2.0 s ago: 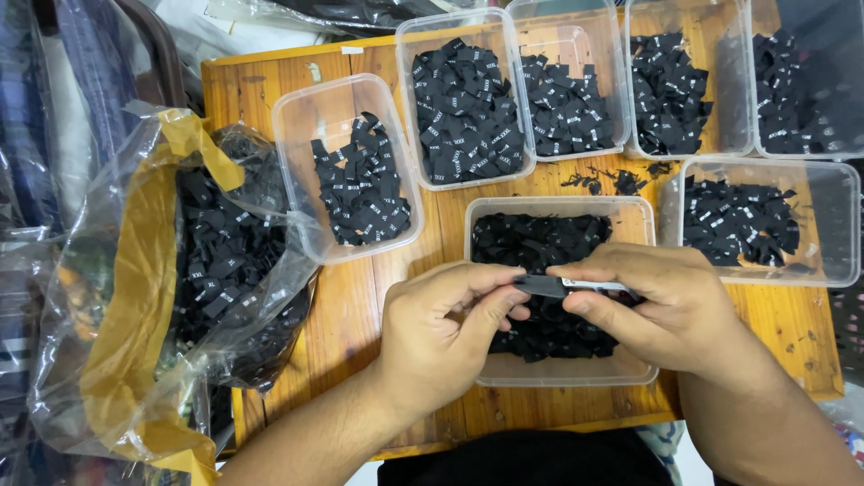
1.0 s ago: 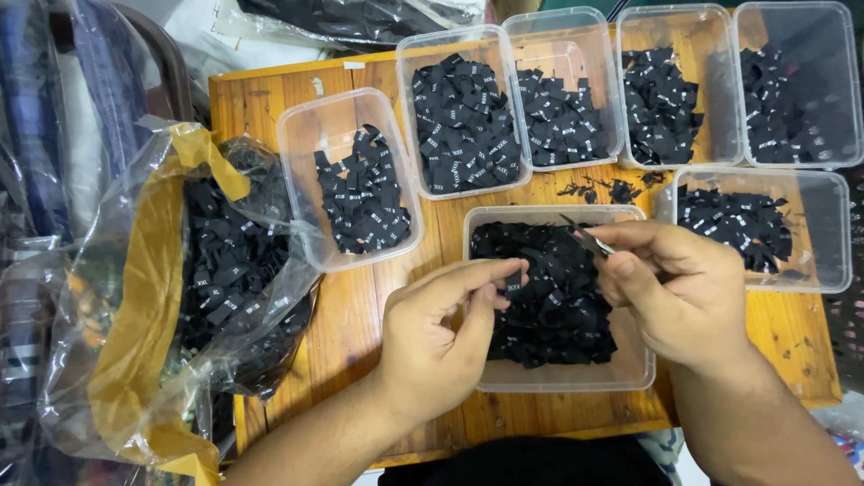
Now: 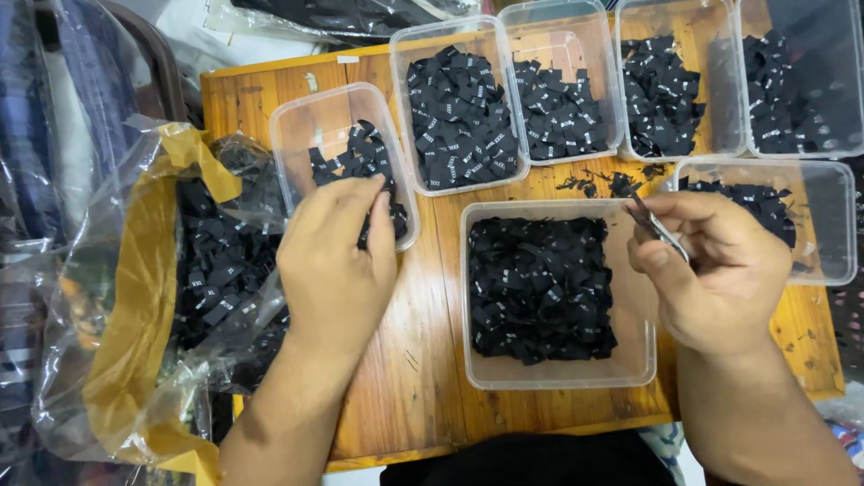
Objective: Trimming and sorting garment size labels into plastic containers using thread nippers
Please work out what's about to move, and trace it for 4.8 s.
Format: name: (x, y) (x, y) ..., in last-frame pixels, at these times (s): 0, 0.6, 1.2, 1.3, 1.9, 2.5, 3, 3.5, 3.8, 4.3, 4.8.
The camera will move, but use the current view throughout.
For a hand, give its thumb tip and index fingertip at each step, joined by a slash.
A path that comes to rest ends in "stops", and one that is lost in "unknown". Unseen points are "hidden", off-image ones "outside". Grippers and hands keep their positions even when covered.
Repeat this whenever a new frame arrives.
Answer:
thread nippers: (657, 228) (646, 225) (621, 304) (606, 325) (635, 300) (638, 280) (576, 301) (560, 316) (555, 316) stops
black XXL size label: hidden hidden hidden hidden hidden (541, 304) (507, 289) (512, 306) (513, 312) stops
left hand: (376, 196)/(381, 181) (471, 272)/(496, 246) (497, 312)/(523, 307) (494, 311)/(521, 306) (502, 310)/(525, 285) (535, 317)/(537, 314) (501, 299)/(504, 289) (506, 311)/(514, 306) (507, 317)/(514, 312) (508, 321)/(516, 323) (507, 323)/(512, 323)
right hand: (644, 240)/(652, 208) (611, 229)/(629, 192) (599, 328)/(617, 298) (622, 330)/(618, 318) (574, 330)/(634, 320) (552, 319)/(622, 304) (580, 312)/(551, 294) (568, 336)/(544, 311) (560, 341)/(543, 320) (555, 340)/(544, 330) (551, 341)/(542, 332)

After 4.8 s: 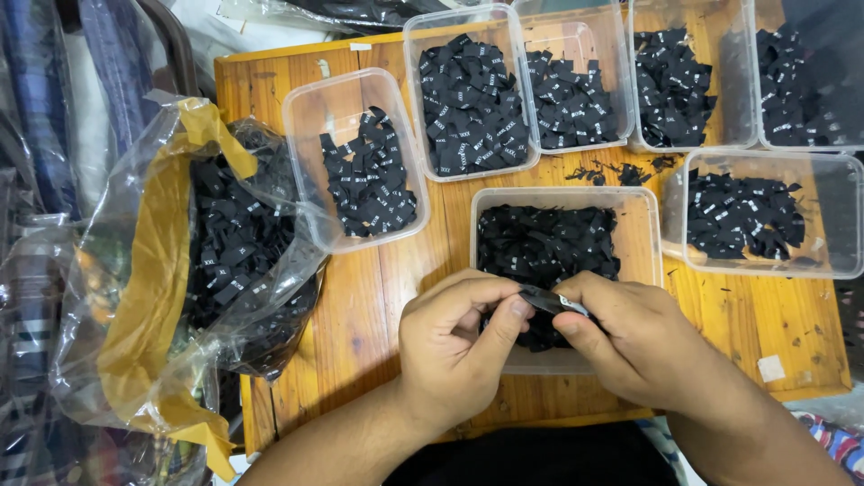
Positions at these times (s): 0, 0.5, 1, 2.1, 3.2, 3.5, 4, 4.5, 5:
thread nippers: (562, 302) (562, 303) (577, 281) (562, 303) (562, 304) (562, 304) (621, 255) (615, 309) (615, 287)
black XXL size label: (524, 292) (523, 291) (526, 282) (524, 293) (525, 296) (525, 296) (528, 294) (556, 289) (552, 267)
left hand: (521, 299)/(526, 300) (519, 296)/(523, 301) (518, 292)/(525, 277) (520, 304)/(522, 297) (521, 304)/(521, 301) (523, 301)/(524, 302) (510, 297)/(539, 283) (531, 327)/(553, 270) (491, 285)/(512, 269)
right hand: (562, 323)/(553, 315) (561, 321)/(552, 314) (587, 296)/(574, 293) (564, 322)/(554, 311) (563, 323)/(554, 313) (563, 320)/(554, 313) (640, 274)/(606, 281) (569, 323)/(564, 289) (574, 294)/(572, 288)

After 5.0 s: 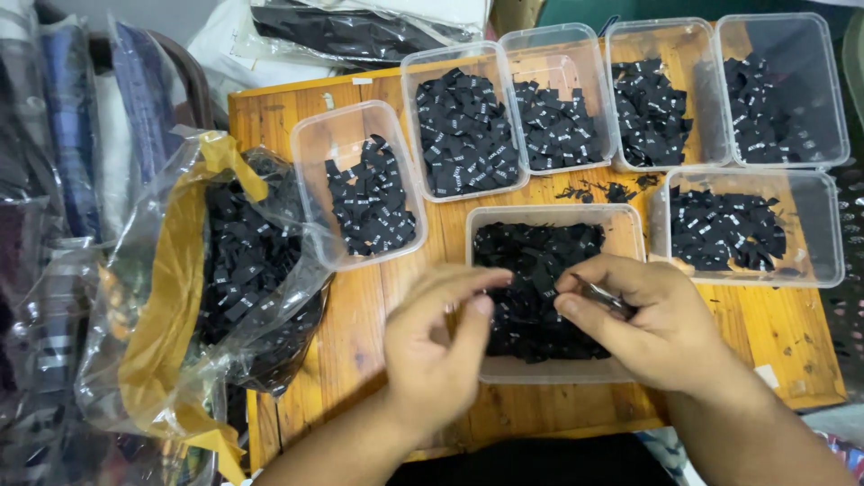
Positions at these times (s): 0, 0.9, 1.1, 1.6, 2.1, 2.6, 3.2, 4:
thread nippers: (603, 296) (488, 185) (519, 194) (530, 230) (537, 228) (502, 249) (491, 139) (527, 271)
black XXL size label: (544, 278) (450, 181) hidden hidden hidden hidden hidden hidden
small black size label: hidden (304, 245) (363, 234) (388, 240) (417, 246) (449, 254) (459, 131) hidden
left hand: (485, 294)/(504, 279) (323, 228)/(332, 214) (371, 228)/(371, 208) (382, 242)/(396, 224) (385, 231)/(393, 222) (446, 265)/(437, 254) (289, 232)/(294, 226) (343, 250)/(356, 236)
right hand: (565, 303)/(564, 298) (478, 201)/(450, 177) (502, 201)/(478, 180) (506, 238)/(474, 209) (513, 235)/(483, 206) (473, 275)/(462, 237) (484, 155)/(481, 142) (528, 284)/(522, 270)

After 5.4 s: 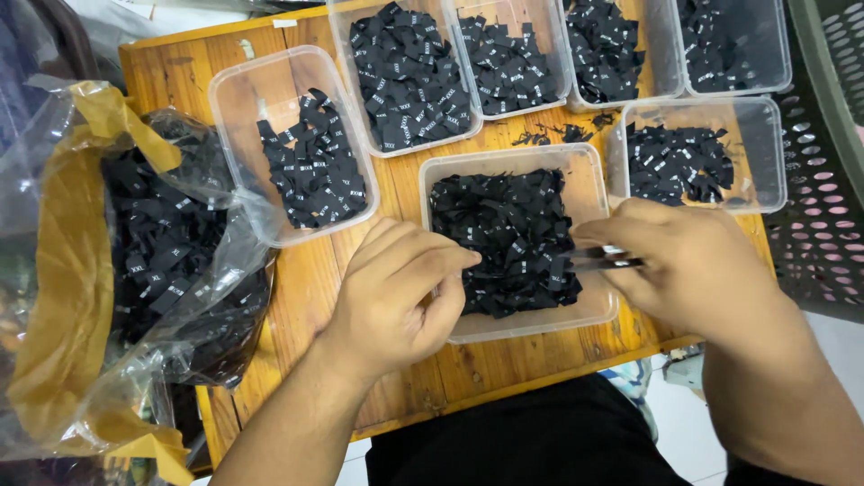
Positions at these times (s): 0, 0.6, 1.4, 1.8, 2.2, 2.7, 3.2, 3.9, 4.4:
thread nippers: (598, 258) (562, 273) (572, 269) (532, 272) (528, 279) stops
small black size label: hidden hidden (502, 280) (475, 257) (466, 262) (465, 269) stops
left hand: (454, 256)/(471, 266) (456, 267)/(475, 271) (490, 288)/(497, 272) (468, 268)/(466, 257) (460, 271)/(460, 264) (461, 281)/(461, 273) stops
right hand: (594, 263)/(580, 235) (578, 274)/(529, 225) (516, 287)/(511, 220) (533, 285)/(522, 257) (521, 295)/(516, 267) (515, 296)/(513, 274) (511, 295)/(508, 276) (507, 296)/(508, 277) (516, 293)/(515, 274)

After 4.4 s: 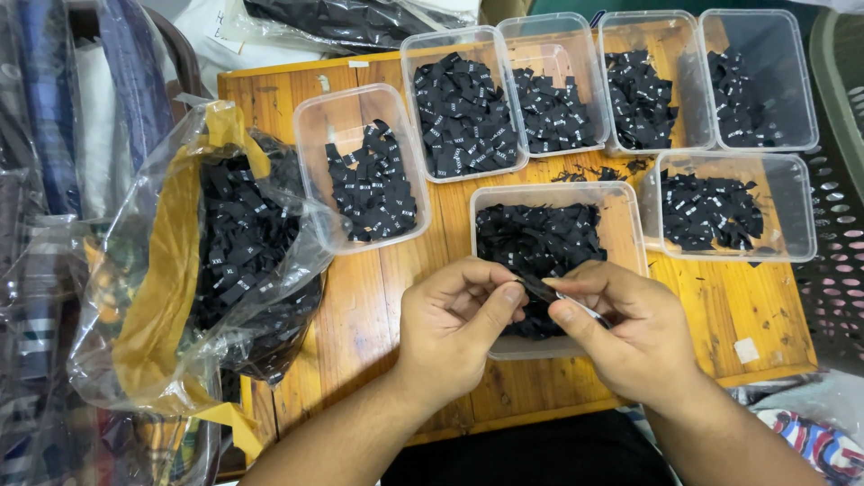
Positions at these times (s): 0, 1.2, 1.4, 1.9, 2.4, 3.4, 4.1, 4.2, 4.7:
thread nippers: (564, 298) (563, 300) (565, 301) (574, 273) (604, 284) (602, 289) (585, 293) (580, 289) (569, 300)
left hand: (516, 289)/(517, 286) (516, 289)/(517, 286) (517, 288)/(517, 288) (515, 290)/(523, 281) (517, 293)/(540, 280) (524, 288)/(522, 274) (511, 279)/(520, 273) (510, 281)/(515, 277) (509, 290)/(515, 283)
right hand: (558, 308)/(556, 293) (551, 308)/(550, 292) (551, 305)/(553, 295) (582, 287)/(571, 270) (593, 297)/(597, 263) (591, 313)/(598, 270) (581, 304)/(578, 277) (578, 305)/(576, 277) (566, 317)/(566, 288)

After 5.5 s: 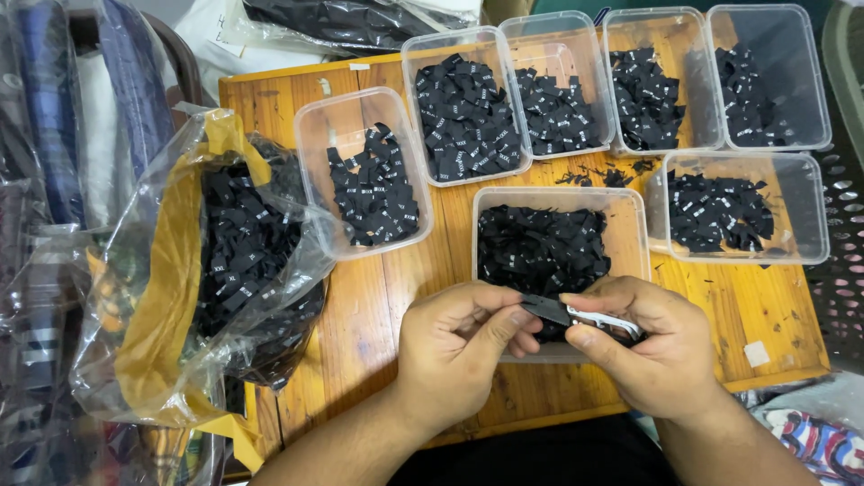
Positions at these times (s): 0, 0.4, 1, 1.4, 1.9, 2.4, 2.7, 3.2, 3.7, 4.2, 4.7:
thread nippers: (578, 316) (578, 317) (580, 318) (582, 319) (582, 319) (582, 321) (582, 321) (582, 322) (595, 315) (580, 319) (580, 318)
small black size label: (525, 301) (526, 301) (527, 302) (529, 304) (528, 303) (528, 309) (527, 308) (530, 308) (541, 310) (525, 306) (525, 306)
right hand: (571, 331)/(571, 303) (573, 335)/(572, 306) (574, 337)/(574, 308) (578, 333)/(578, 308) (576, 333)/(573, 309) (575, 337)/(574, 310) (575, 337)/(574, 311) (575, 335)/(575, 312) (591, 327)/(590, 304) (574, 335)/(572, 309) (575, 330)/(574, 309)

